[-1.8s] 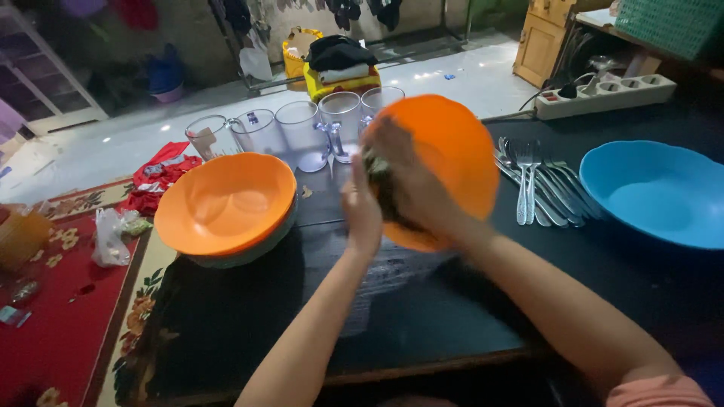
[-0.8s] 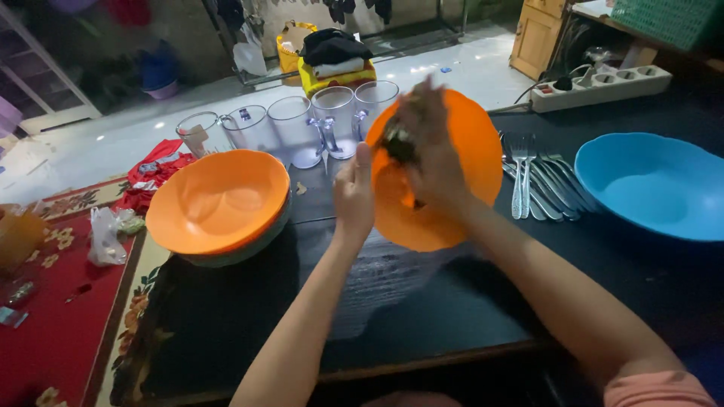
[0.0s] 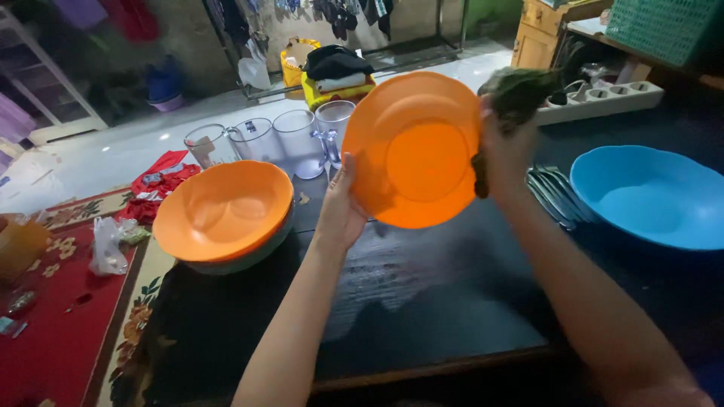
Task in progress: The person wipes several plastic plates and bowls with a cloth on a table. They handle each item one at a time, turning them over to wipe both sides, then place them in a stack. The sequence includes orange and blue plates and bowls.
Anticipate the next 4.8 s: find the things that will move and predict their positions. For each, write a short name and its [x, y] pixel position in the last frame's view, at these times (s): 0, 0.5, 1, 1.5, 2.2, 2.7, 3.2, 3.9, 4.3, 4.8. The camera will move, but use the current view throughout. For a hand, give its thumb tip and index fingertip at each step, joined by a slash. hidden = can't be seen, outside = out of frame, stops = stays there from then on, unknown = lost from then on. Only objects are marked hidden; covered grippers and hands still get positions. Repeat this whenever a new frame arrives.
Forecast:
orange plastic plate: [414, 150] [387, 141] [410, 162] [389, 129] [387, 130] [416, 159] [385, 121] [400, 153] [391, 137] [425, 176]
green patterned cloth: [512, 102] [440, 120] [438, 111] [464, 135] [422, 153] [469, 111] [391, 169] [471, 111] [417, 178] [406, 157]
left hand: [344, 154]/[366, 147] [325, 146]/[354, 138] [343, 159]/[377, 154] [318, 153]/[349, 148] [315, 149]/[353, 137] [357, 157]/[371, 185] [357, 145]/[372, 134] [326, 150]/[358, 148] [329, 136]/[353, 151] [364, 158]/[386, 147]
right hand: [480, 99]/[503, 94] [427, 142]/[444, 108] [427, 118]/[440, 97] [456, 136]/[492, 133] [412, 172]/[428, 131] [473, 110]/[482, 89] [384, 188]/[387, 150] [463, 102]/[470, 95] [413, 202]/[410, 161] [401, 166]/[413, 130]

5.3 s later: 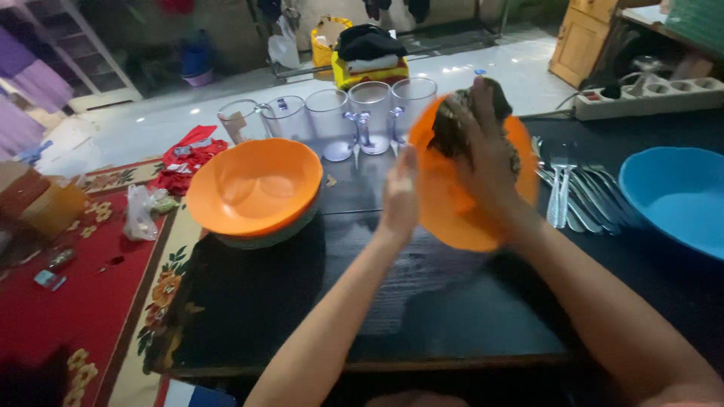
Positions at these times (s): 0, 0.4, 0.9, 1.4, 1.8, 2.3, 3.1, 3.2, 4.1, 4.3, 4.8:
orange plastic plate: [471, 173] [326, 111] [260, 178] [246, 185] stops
green patterned cloth: [466, 122] [429, 198] [468, 214] [510, 219] [510, 219] [510, 219] [510, 219] [510, 219] [411, 171] [394, 180] [403, 174]
blue plastic plate: [682, 201] [682, 201] [682, 201] [682, 201] outside outside [459, 124] [416, 115] [447, 179] [397, 142] [436, 160]
left hand: [404, 146]/[419, 134] [272, 128]/[260, 118] [186, 174]/[157, 187] [202, 160]/[152, 151] [412, 175]/[427, 162] [429, 190]/[456, 177] [369, 126]/[384, 122] [355, 123]/[346, 128] [387, 150]/[395, 144] [340, 141]/[341, 132] [375, 154]/[389, 136]
right hand: [461, 149]/[445, 102] [427, 208]/[407, 168] [456, 208]/[451, 186] [522, 150]/[540, 140] [598, 187]/[628, 194] [650, 146]/[687, 150] [404, 199]/[414, 199] [409, 219]/[408, 196] [398, 184]/[402, 132] [403, 201]/[376, 163] [392, 195]/[385, 143]

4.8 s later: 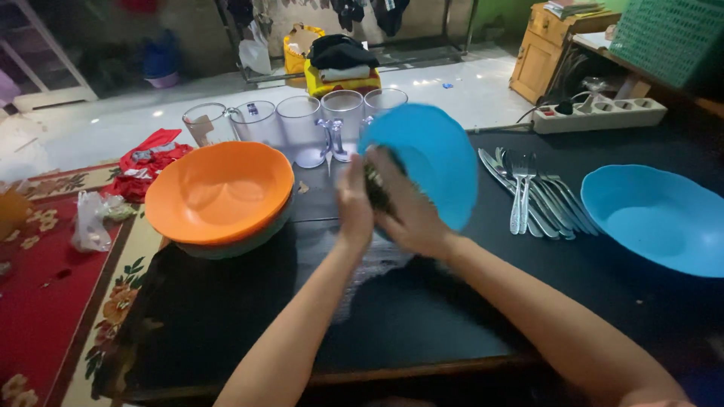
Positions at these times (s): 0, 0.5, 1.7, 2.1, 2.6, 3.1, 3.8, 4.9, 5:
green patterned cloth: [382, 183] [400, 173] [391, 181] [415, 156] [418, 168] [373, 203] [414, 144] [375, 180] [357, 200]
blue plastic plate: [419, 170] [448, 183] [429, 187] [407, 167] [380, 159] [387, 172] [431, 190] [429, 183] [401, 169]
left hand: [354, 162]/[367, 145] [377, 154]/[399, 150] [368, 154]/[382, 157] [348, 154]/[355, 153] [320, 150]/[322, 146] [320, 167]/[335, 155] [359, 187]/[375, 180] [350, 185]/[364, 176] [330, 167]/[338, 158]
right hand: [370, 203]/[364, 153] [388, 188]/[387, 137] [398, 187]/[378, 133] [414, 164]/[410, 140] [413, 191]/[416, 163] [386, 218]/[355, 186] [417, 158]/[408, 108] [385, 183]/[379, 131] [365, 211]/[342, 162]

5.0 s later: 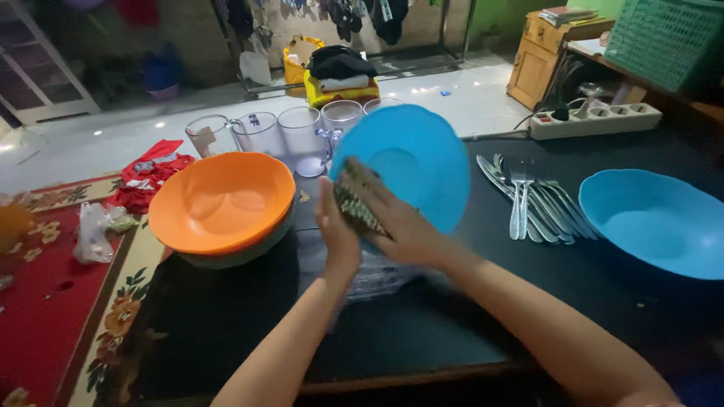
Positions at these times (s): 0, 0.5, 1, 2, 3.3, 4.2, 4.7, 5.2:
green patterned cloth: [358, 206] [379, 189] [407, 161] [377, 238] [411, 186] [430, 152] [422, 156] [425, 139]
blue plastic plate: [400, 175] [426, 198] [422, 196] [377, 171] [394, 162] [388, 158] [402, 191] [402, 181]
left hand: [330, 175]/[338, 166] [355, 181]/[368, 171] [352, 184]/[357, 169] [306, 159]/[305, 157] [325, 171]/[360, 165] [314, 161]/[349, 156] [331, 175]/[384, 186] [339, 172]/[373, 186]
right hand: [366, 217]/[342, 169] [389, 193]/[372, 148] [411, 168]/[402, 122] [389, 255]/[354, 216] [373, 201]/[372, 176] [428, 160]/[414, 131] [424, 146]/[411, 121] [432, 131]/[420, 109]

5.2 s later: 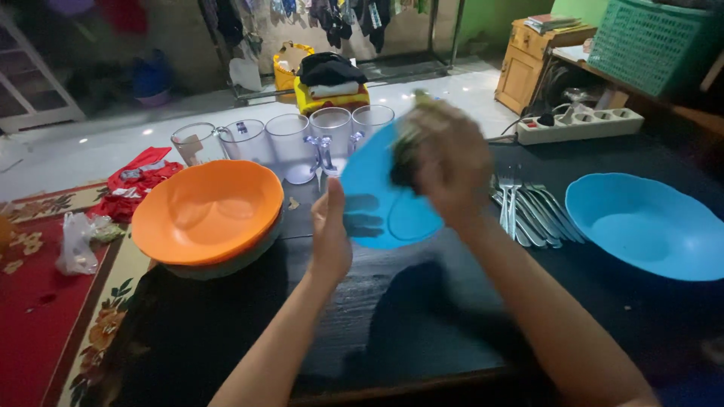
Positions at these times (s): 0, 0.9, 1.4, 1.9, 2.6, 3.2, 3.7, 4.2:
green patterned cloth: [412, 149] [379, 204] [373, 200] [382, 191] [439, 150] [414, 225] [425, 236] [425, 236]
blue plastic plate: [390, 190] [370, 159] [372, 161] [375, 168] [400, 189] [386, 138] [209, 208] [209, 212]
left hand: [327, 182]/[362, 195] [305, 180]/[340, 177] [309, 174]/[349, 171] [305, 175]/[348, 173] [352, 181]/[368, 215] [371, 201]/[370, 200] [233, 247]/[236, 233] [282, 250]/[269, 217]
right hand: [418, 141]/[407, 119] [354, 239]/[339, 220] [353, 227]/[336, 201] [365, 208]/[349, 183] [442, 131]/[439, 140] [392, 187]/[397, 174] [499, 174]/[502, 172] [595, 246]/[596, 258]

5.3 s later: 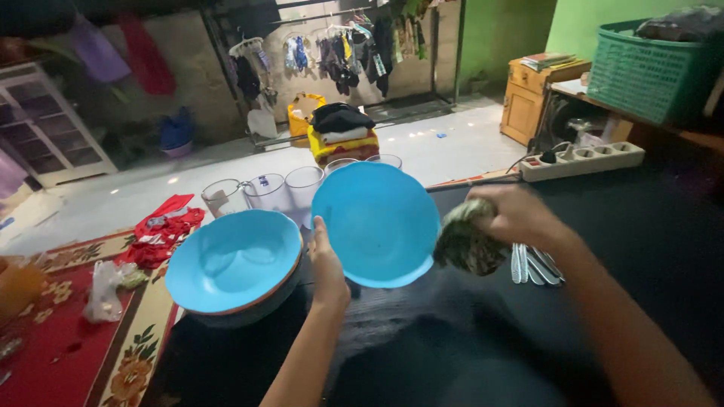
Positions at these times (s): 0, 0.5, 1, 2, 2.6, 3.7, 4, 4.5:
green patterned cloth: [471, 237] [365, 257] [359, 248] [371, 244] [394, 226] [369, 262] [403, 213] [408, 234]
blue plastic plate: [376, 224] [393, 231] [393, 251] [405, 251] [425, 262] [380, 240] [376, 242] [369, 247]
left hand: [321, 210]/[320, 215] [333, 214]/[341, 212] [341, 222]/[346, 218] [351, 222]/[354, 216] [367, 227]/[373, 221] [334, 216]/[343, 210] [330, 217]/[338, 211] [329, 211]/[342, 199]
right hand: [472, 224]/[461, 203] [369, 274]/[359, 226] [373, 264]/[361, 211] [381, 259]/[364, 214] [412, 240]/[393, 190] [385, 269]/[359, 222] [418, 222]/[413, 208] [415, 249]/[416, 220]

